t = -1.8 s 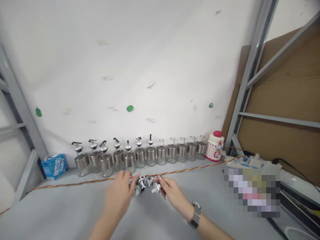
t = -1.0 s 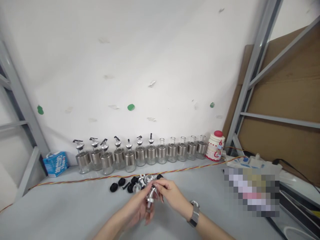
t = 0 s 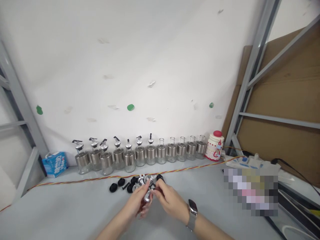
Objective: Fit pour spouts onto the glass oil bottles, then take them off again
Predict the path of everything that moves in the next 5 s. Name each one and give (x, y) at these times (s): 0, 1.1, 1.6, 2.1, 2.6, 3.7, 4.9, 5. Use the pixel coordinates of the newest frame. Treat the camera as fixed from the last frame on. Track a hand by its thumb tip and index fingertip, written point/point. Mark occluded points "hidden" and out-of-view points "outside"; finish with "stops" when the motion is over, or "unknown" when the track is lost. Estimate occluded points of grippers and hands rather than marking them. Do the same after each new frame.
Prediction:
silver pour spout: (148, 196) (136, 190) (147, 189) (149, 197) (154, 199) hidden (124, 184) (124, 184)
glass oil bottle with steel sleeve: (151, 154) (151, 154) (151, 154) (151, 154) (151, 154) (151, 154) (152, 190) (154, 196)
silver pour spout: (150, 141) (150, 141) (150, 141) (150, 141) (150, 141) (150, 141) (172, 172) (173, 172)
left hand: (150, 180)/(151, 196) (141, 173)/(139, 187) (154, 193)/(151, 180) (151, 202)/(152, 200) (154, 201)/(155, 203) (133, 178)/(129, 177) (144, 201)/(150, 177) (152, 208)/(154, 182)
right hand: (154, 191)/(156, 194) (161, 185)/(160, 186) (159, 184)/(155, 172) (152, 195)/(152, 188) (164, 175)/(160, 189) (153, 150)/(154, 146) (164, 166)/(170, 174) (165, 168)/(171, 175)

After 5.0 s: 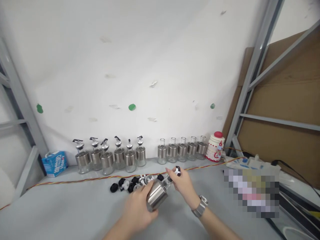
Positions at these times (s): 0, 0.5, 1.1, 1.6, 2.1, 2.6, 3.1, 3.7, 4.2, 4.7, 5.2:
glass oil bottle with steel sleeve: (156, 196) (150, 186) (156, 192) (159, 200) (159, 199) (161, 209) (157, 197) (157, 194) (149, 167) (153, 157) (153, 156)
silver pour spout: (175, 172) (173, 173) (173, 168) (175, 171) (175, 173) (187, 175) (171, 174) (148, 172) (129, 171) (140, 179) (149, 184)
left hand: (153, 208)/(156, 182) (140, 196)/(151, 175) (153, 205)/(153, 178) (161, 216)/(159, 195) (160, 212)/(156, 185) (154, 222)/(164, 206) (159, 205)/(159, 190) (162, 201)/(157, 190) (147, 179)/(139, 171) (149, 182)/(141, 175) (149, 180)/(151, 186)
right hand: (167, 168)/(173, 175) (167, 167)/(171, 179) (169, 168)/(171, 176) (168, 168)/(176, 177) (165, 170)/(173, 177) (177, 184)/(174, 176) (168, 178)/(168, 175) (164, 176)/(160, 179) (149, 153)/(149, 154) (151, 147)/(152, 148) (159, 183)/(153, 173)

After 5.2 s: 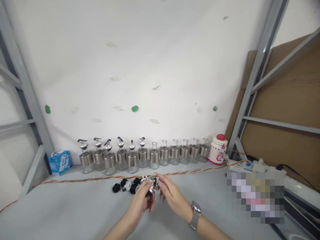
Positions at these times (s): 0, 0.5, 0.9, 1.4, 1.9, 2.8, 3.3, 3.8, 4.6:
silver pour spout: (151, 185) (152, 191) (159, 201) (156, 198) (153, 201) (140, 182) (148, 190) (153, 197) (157, 203)
left hand: (152, 181)/(154, 186) (158, 191)/(153, 195) (163, 206)/(161, 206) (162, 199)/(158, 202) (154, 184)/(155, 207) (140, 174)/(145, 185) (148, 178)/(152, 188) (152, 187)/(157, 192) (166, 207)/(165, 203)
right hand: (161, 184)/(156, 174) (166, 177)/(161, 185) (159, 185)/(163, 197) (160, 192)/(163, 199) (161, 206)/(160, 207) (168, 184)/(172, 189) (163, 182)/(162, 181) (155, 199)/(157, 194) (158, 193)/(161, 199)

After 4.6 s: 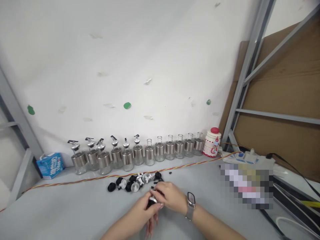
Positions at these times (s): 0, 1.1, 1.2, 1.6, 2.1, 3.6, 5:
silver pour spout: (153, 199) (152, 201) (151, 200) (153, 190) (151, 187) (169, 167) hidden
glass oil bottle with steel sleeve: (138, 154) (138, 154) (138, 154) (138, 154) (138, 154) (138, 154) (136, 170)
silver pour spout: (137, 139) (137, 139) (137, 139) (137, 139) (137, 139) (137, 139) (146, 158)
black spout stopper: hidden hidden hidden (150, 190) (147, 190) (130, 183) hidden
right hand: (153, 190)/(156, 196) (152, 186)/(156, 197) (150, 187)/(155, 199) (154, 176)/(156, 196) (153, 182)/(154, 193) (170, 166)/(171, 171) (140, 162)/(142, 159)

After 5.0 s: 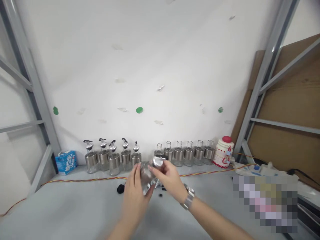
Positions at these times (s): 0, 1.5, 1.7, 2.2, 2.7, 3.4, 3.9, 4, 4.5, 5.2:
glass oil bottle with steel sleeve: (147, 173) hidden (152, 193) (156, 195) (145, 175) (150, 160) stops
silver pour spout: (158, 162) (169, 192) (165, 191) (149, 179) (136, 169) (134, 170) (151, 178) (154, 180) (161, 189) (162, 191)
right hand: (152, 166)/(153, 163) (167, 200)/(166, 195) (167, 205)/(163, 197) (167, 174)/(165, 184) (148, 161)/(147, 163) (148, 151)/(148, 152) (161, 176)/(157, 169) (167, 178)/(161, 176) (166, 180)/(165, 188) (166, 181)/(166, 190)

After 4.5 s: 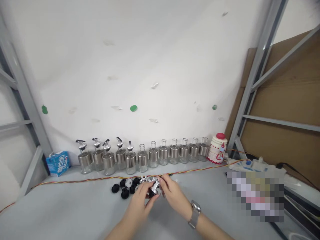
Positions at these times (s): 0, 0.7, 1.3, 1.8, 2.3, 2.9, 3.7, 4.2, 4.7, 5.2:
silver pour spout: (155, 187) (156, 189) (146, 179) (150, 188) (151, 193) (150, 197) (150, 191) (158, 190) (156, 192) (153, 191)
left hand: (155, 195)/(156, 184) (160, 189)/(158, 193) (150, 184)/(146, 175) (149, 194)/(152, 180) (154, 197)/(154, 187) (148, 199)/(149, 192) (154, 192)/(148, 178) (156, 196)/(152, 185) (153, 192)/(153, 194) (150, 185)/(153, 191)
right hand: (160, 178)/(160, 186) (160, 178)/(160, 187) (170, 172)/(170, 178) (156, 189)/(152, 178) (155, 190)/(154, 189) (153, 191)/(155, 194) (166, 172)/(165, 176) (156, 179)/(160, 193) (156, 187)/(160, 199) (154, 183)/(155, 196)

